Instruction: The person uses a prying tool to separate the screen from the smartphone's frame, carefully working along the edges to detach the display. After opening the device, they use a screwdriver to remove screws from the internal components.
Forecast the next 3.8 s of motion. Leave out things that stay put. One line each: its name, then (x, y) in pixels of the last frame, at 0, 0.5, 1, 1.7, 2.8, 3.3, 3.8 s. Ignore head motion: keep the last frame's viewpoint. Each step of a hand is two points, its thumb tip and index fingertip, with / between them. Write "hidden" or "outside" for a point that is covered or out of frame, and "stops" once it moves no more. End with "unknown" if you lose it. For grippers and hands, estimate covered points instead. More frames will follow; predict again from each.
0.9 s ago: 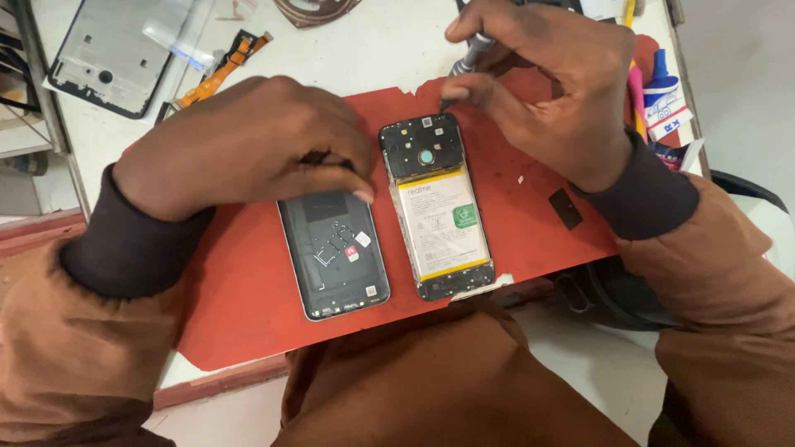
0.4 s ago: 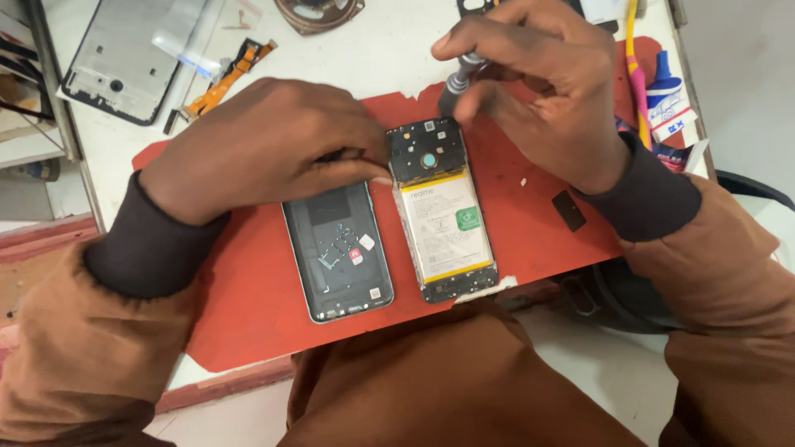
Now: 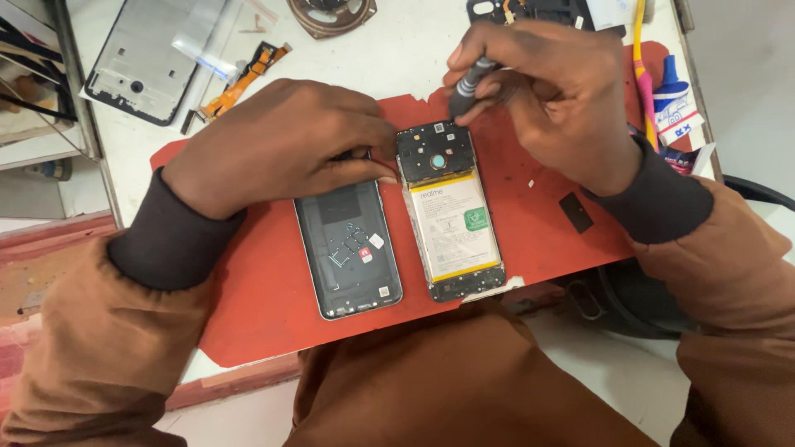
right hand: (509, 70)/(460, 55) (529, 65)/(475, 33) (534, 53)/(479, 22) (536, 45)/(492, 24) (493, 73)/(484, 29) (508, 49)/(477, 35) (509, 51)/(475, 38)

